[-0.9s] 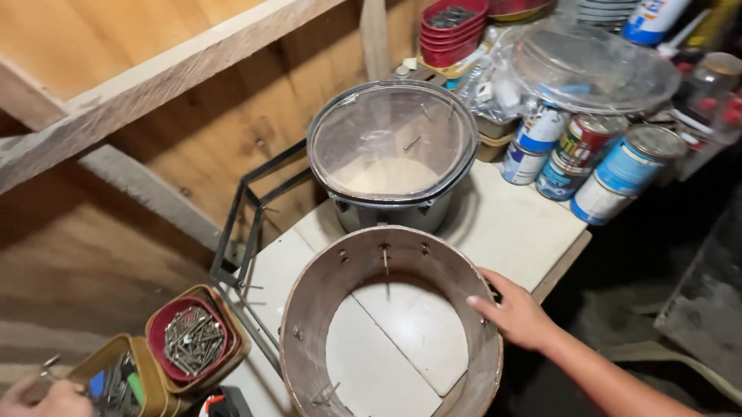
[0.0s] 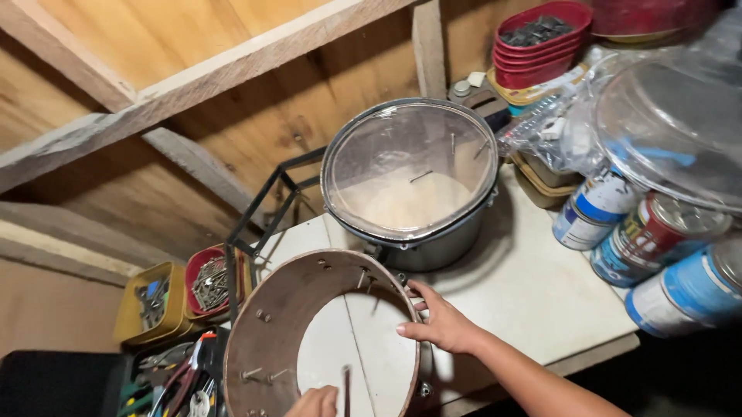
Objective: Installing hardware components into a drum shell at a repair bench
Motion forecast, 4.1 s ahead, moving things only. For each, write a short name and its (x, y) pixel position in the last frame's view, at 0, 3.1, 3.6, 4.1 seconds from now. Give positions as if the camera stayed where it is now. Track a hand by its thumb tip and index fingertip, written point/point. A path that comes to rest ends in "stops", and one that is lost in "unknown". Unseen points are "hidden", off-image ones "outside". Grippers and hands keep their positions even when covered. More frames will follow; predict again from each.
bare wooden drum shell: (322, 347) (308, 373) (294, 385) (294, 385)
L-shaped metal socket wrench: (347, 392) (238, 291) (210, 313) (165, 378)
left hand: (337, 403)/(343, 404) (251, 293)/(252, 299) (221, 310)/(230, 318) (168, 379)/(184, 368)

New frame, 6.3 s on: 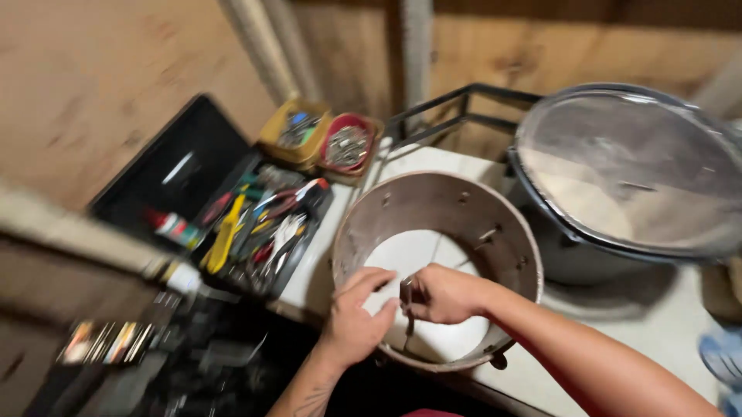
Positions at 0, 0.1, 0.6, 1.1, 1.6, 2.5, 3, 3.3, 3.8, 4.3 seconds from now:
L-shaped metal socket wrench: (409, 306) (404, 304) (392, 316) (398, 322) (396, 325) (405, 327) (400, 325) stops
left hand: (394, 298)/(394, 274) (368, 308)/(368, 293) (389, 376)/(372, 357) (382, 374)/(375, 368) stops
right hand: (412, 310)/(428, 309) (404, 312)/(407, 311) (391, 324)/(387, 326) (400, 329)/(397, 328) (401, 330)/(397, 333) (408, 337)/(405, 337) (402, 332)/(399, 334) (407, 334)/(401, 337) (400, 346)/(404, 338) (402, 344)/(396, 341)

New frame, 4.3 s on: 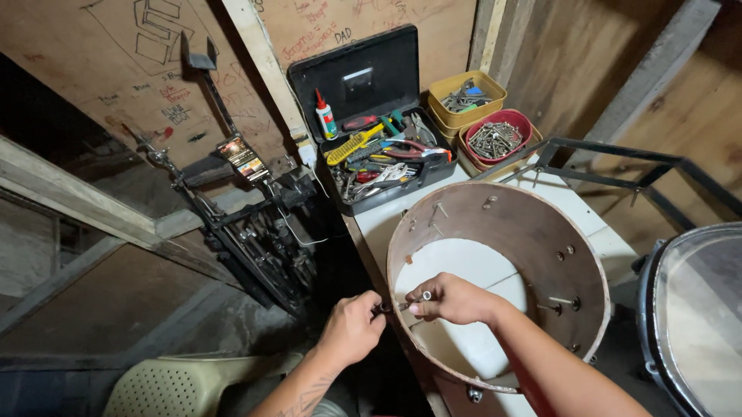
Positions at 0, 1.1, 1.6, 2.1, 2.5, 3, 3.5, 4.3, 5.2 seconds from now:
bare wooden drum shell: (497, 286) (499, 287) (499, 287) (502, 286) (500, 287) (494, 296) (490, 283) (483, 274) (486, 273)
L-shaped metal socket wrench: (417, 299) (410, 300) (410, 287) (409, 293) (409, 289) (405, 293) (407, 270) (406, 273) (417, 291)
left hand: (380, 316)/(379, 309) (437, 283)/(426, 262) (424, 259)/(416, 232) (424, 256)/(416, 249) (420, 261)/(412, 255) (432, 308)/(407, 274) (421, 280)/(410, 255) (427, 262)/(407, 273) (368, 261)/(369, 261)
right hand: (410, 311)/(408, 308) (409, 299)/(415, 308) (401, 283)/(403, 292) (402, 282)/(406, 296) (403, 294)/(403, 301) (419, 317)/(408, 316) (417, 298)/(412, 294) (408, 287)/(411, 283) (404, 283)/(402, 281)

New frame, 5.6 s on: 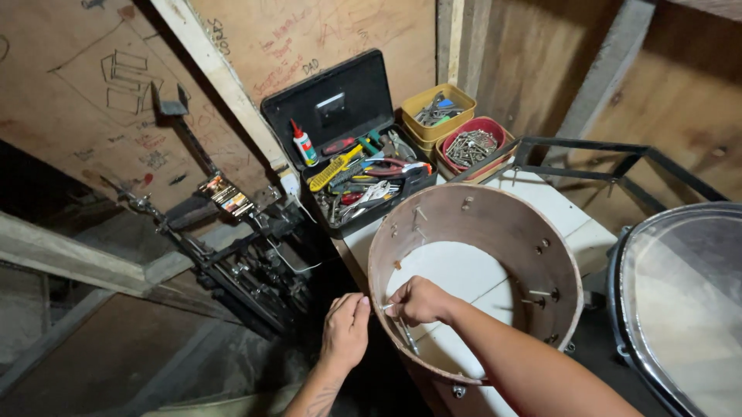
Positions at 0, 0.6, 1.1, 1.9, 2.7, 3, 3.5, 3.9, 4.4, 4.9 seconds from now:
L-shaped metal socket wrench: (405, 329) (409, 320) (406, 315) (408, 333) (407, 332) (407, 331) (401, 323) (396, 312) stops
left hand: (365, 300)/(367, 298) (364, 308)/(367, 313) (365, 309)/(366, 320) (366, 311)/(366, 322) (366, 311)/(367, 321) (366, 312)/(365, 323) (366, 312)/(367, 321) (367, 312)/(368, 318) stops
right hand: (386, 312)/(404, 316) (384, 308)/(395, 317) (382, 302)/(391, 318) (389, 319)/(391, 327) (396, 324)/(398, 328) (409, 341)/(398, 332) (405, 336)/(397, 324) (409, 325)/(394, 326) (382, 304)/(391, 320) (382, 302)/(393, 317)

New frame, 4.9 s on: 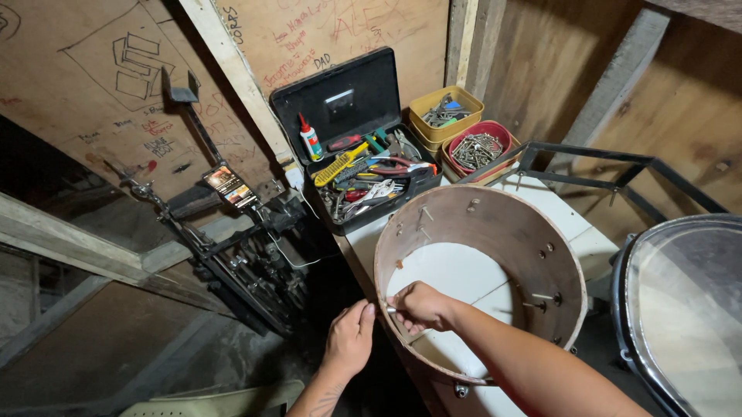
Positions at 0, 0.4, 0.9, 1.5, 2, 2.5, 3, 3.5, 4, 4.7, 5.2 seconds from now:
L-shaped metal socket wrench: (397, 310) (395, 294) (401, 287) (411, 288) (402, 279) (394, 280) (404, 302) (396, 279) (395, 282) (406, 297) (399, 280)
right hand: (386, 298)/(396, 313) (384, 300)/(391, 307) (393, 312)/(395, 311) (412, 301)/(418, 312) (399, 298)/(397, 305) (387, 296)/(394, 308) (409, 311)/(395, 318) (396, 302)/(396, 307) (389, 296)/(395, 308) (412, 311)/(394, 316) (394, 303)/(393, 308)

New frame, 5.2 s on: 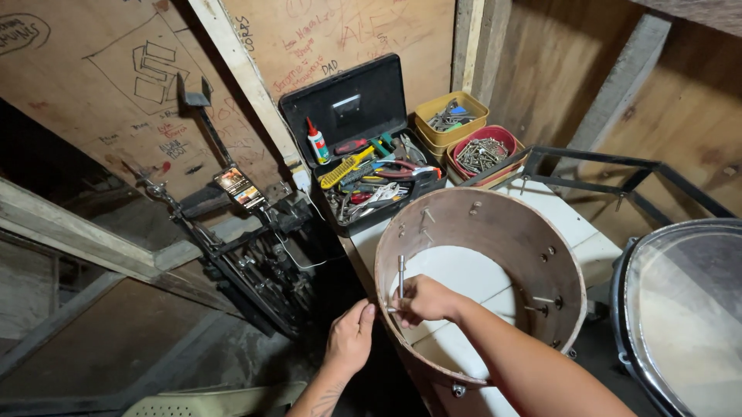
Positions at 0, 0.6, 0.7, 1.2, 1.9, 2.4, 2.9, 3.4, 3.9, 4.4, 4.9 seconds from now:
L-shaped metal socket wrench: (401, 280) (395, 285) (400, 283) (414, 283) (397, 276) (394, 283) (392, 285) (403, 280) (403, 283) (411, 325) (410, 307)
right hand: (395, 303)/(394, 308) (389, 299)/(393, 309) (396, 307)/(394, 305) (410, 305)/(406, 309) (392, 296)/(389, 300) (392, 298)/(391, 301) (393, 296)/(392, 309) (394, 306)/(393, 306) (401, 280)/(388, 299) (399, 320)/(387, 300) (388, 299)/(390, 290)

